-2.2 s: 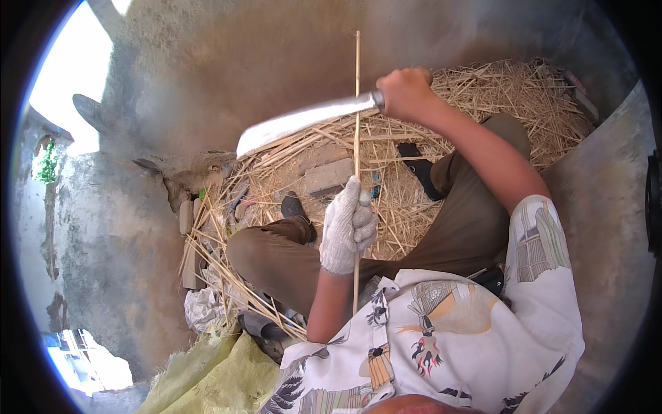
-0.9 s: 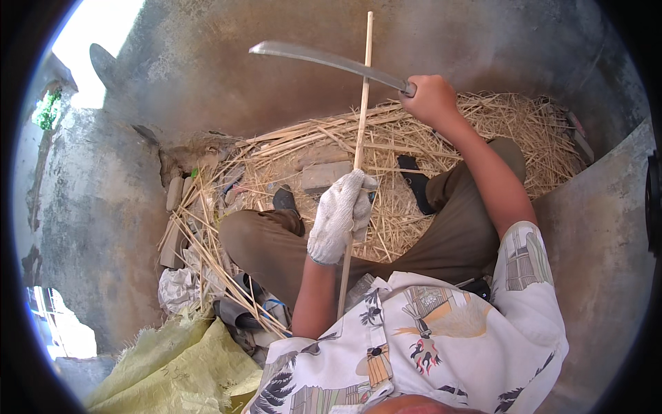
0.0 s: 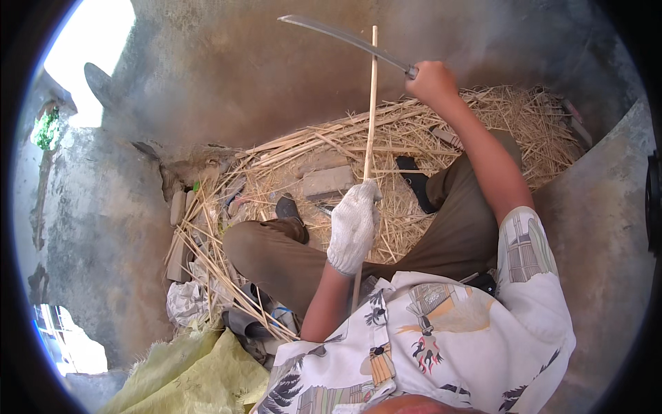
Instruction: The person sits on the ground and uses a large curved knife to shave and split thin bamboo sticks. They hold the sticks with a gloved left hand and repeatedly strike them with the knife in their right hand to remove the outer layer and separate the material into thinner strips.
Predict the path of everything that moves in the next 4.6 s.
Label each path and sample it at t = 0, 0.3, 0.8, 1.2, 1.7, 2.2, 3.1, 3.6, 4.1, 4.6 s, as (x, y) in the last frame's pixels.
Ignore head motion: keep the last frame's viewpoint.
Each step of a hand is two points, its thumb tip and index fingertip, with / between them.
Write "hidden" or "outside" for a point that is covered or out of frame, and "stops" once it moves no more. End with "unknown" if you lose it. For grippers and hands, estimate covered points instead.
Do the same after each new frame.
large curved knife: (367, 48) (358, 56) (392, 49) (328, 105) (357, 55) (350, 118) (340, 103) (345, 82) (353, 70) (373, 40)
thin bamboo stick: (367, 174) (363, 176) (358, 167) (352, 169) (375, 172) (363, 172) (357, 175) (365, 176) (368, 179) (382, 177)
left hand: (370, 189)/(375, 198) (364, 188)/(371, 197) (354, 178)/(367, 193) (348, 178)/(360, 196) (368, 185)/(379, 204) (363, 181)/(372, 197) (360, 200)/(359, 185) (364, 205)/(363, 186) (367, 206)/(364, 186) (380, 207)/(377, 198)
right hand: (409, 80)/(415, 78) (409, 85)/(415, 82) (397, 92)/(403, 96) (386, 107)/(393, 103) (409, 82)/(416, 83) (403, 111)/(407, 107) (397, 100)/(403, 97) (400, 99)/(406, 96) (398, 94)/(403, 90) (416, 75)/(420, 75)

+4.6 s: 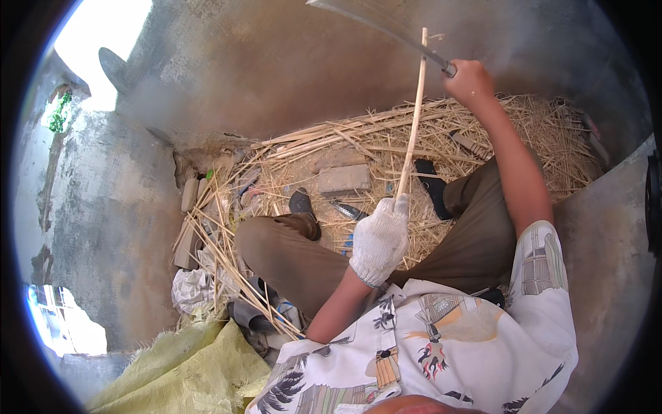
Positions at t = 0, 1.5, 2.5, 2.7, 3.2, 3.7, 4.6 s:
large curved knife: (403, 37) (372, 78) (350, 137) (344, 146) (351, 114) (364, 80) (421, 44)
thin bamboo stick: (404, 181) (389, 177) (366, 177) (364, 175) (368, 175) (370, 171) (373, 164)
left hand: (399, 212)/(397, 202) (384, 186)/(393, 202) (363, 179)/(376, 194) (360, 176)/(372, 191) (364, 176)/(374, 194) (365, 176)/(375, 195) (369, 181)/(381, 195)
right hand: (446, 78)/(450, 78) (428, 105)/(429, 98) (405, 140)/(411, 136) (401, 144)/(403, 138) (408, 132)/(409, 126) (412, 111)/(415, 107) (428, 88)/(435, 97)

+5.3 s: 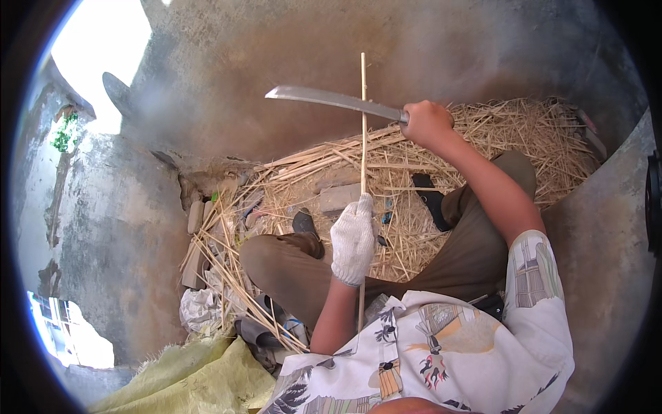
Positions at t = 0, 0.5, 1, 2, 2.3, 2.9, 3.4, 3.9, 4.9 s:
large curved knife: (357, 105) (423, 46) (361, 142) (355, 144) (356, 120) (351, 131) (353, 137) (371, 92) (423, 74)
thin bamboo stick: (363, 190) (376, 188) (367, 191) (367, 195) (371, 194) (369, 197) (369, 193) (379, 193) (392, 195)
left hand: (370, 209)/(367, 200) (377, 202)/(385, 214) (363, 197)/(375, 215) (367, 198)/(378, 216) (369, 199)/(378, 219) (368, 199)/(378, 217) (366, 198)/(379, 215) (375, 199)/(385, 218) (385, 208)/(394, 226)
right hand: (407, 127)/(408, 121) (434, 87)/(439, 92) (413, 154)/(418, 151) (407, 151)/(410, 149) (407, 143)/(410, 139) (404, 143)/(409, 140) (407, 151)/(411, 147) (414, 129)/(418, 127) (429, 107)/(434, 113)

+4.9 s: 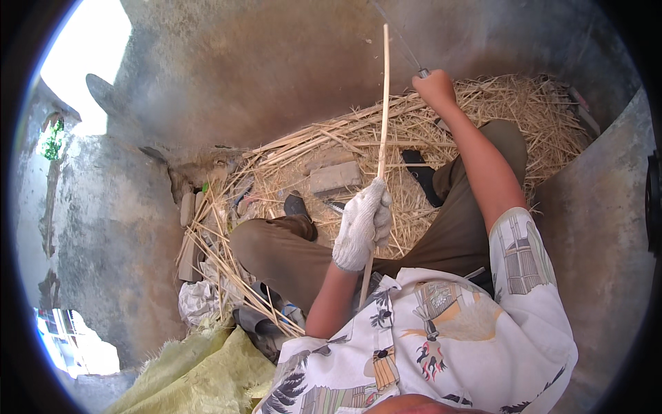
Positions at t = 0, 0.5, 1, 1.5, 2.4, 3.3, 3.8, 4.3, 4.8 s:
large curved knife: (408, 50) (377, 61) (351, 72) (353, 71) (340, 105) (431, 38) (343, 92) (335, 114) (352, 92)
thin bamboo stick: (381, 170) (371, 167) (361, 170) (362, 171) (363, 171) (368, 165) (355, 163) (350, 167) (357, 173)
left hand: (374, 183)/(385, 202) (365, 173)/(376, 190) (359, 176)/(371, 191) (359, 176)/(371, 192) (361, 178)/(372, 198) (362, 174)/(379, 193) (345, 172)/(360, 184) (346, 173)/(362, 187) (364, 179)/(366, 189)
right hand: (415, 82)/(421, 88) (398, 98)/(405, 102) (391, 109)/(395, 107) (394, 104)/(397, 101) (394, 108)/(398, 107) (422, 74)/(428, 86) (402, 101)/(407, 98) (392, 118)/(396, 113) (404, 111)/(408, 107)

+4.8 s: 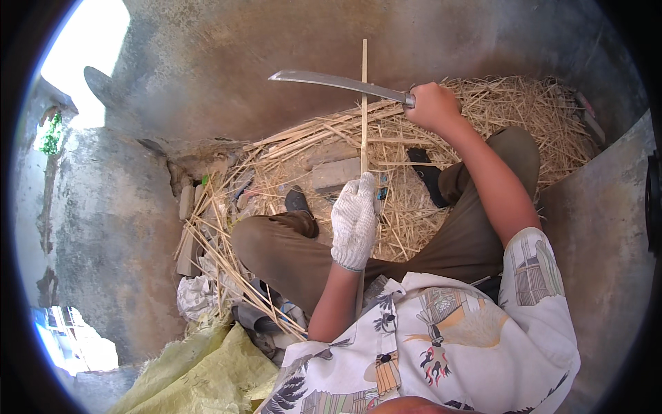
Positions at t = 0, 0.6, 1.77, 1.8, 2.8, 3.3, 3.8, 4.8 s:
large curved knife: (360, 87) (406, 49) (344, 171) (345, 171) (363, 149) (379, 135) (376, 135) (341, 128)
thin bamboo stick: (364, 173) (370, 172) (355, 179) (355, 180) (351, 175) (350, 176) (346, 176) (345, 171)
left hand: (371, 180)/(372, 190) (374, 184)/(373, 189) (320, 165)/(346, 165) (317, 165)/(344, 165) (315, 166)/(339, 163) (316, 168)/(339, 163) (316, 170)/(332, 164) (344, 174)/(360, 173)
right hand: (414, 109)/(417, 105) (433, 86)/(437, 89) (382, 143)/(385, 145) (382, 142)/(385, 144) (406, 113)/(408, 112) (431, 72)/(440, 76) (425, 77)/(432, 79) (397, 124)/(405, 120)

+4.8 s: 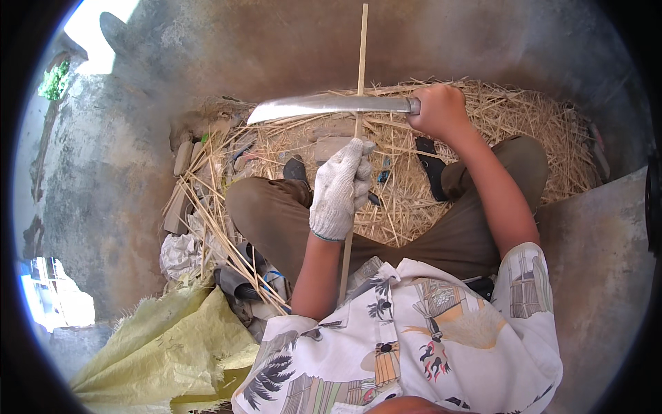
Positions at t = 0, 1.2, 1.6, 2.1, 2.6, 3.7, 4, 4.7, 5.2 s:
large curved knife: (357, 103) (359, 106) (362, 76) (390, 48) (416, 29) (416, 27) (388, 71) (377, 105) (377, 89)
thin bamboo stick: (357, 145) (370, 144) (373, 144) (387, 149) (393, 153) (395, 152) (383, 154) (371, 155) (370, 160)
left hand: (355, 148)/(370, 150) (365, 147)/(376, 161) (370, 153)/(379, 161) (383, 157)/(389, 170) (391, 163)/(394, 176) (396, 166)/(391, 183) (372, 163)/(384, 173) (376, 154)/(376, 173) (377, 162)/(369, 176)
right hand: (413, 110)/(422, 108) (422, 113)/(428, 111) (416, 101)/(424, 99) (429, 87)/(436, 88) (443, 72)/(452, 80) (461, 62)/(464, 61) (444, 91)/(449, 88) (428, 110)/(433, 104) (430, 102)/(435, 97)

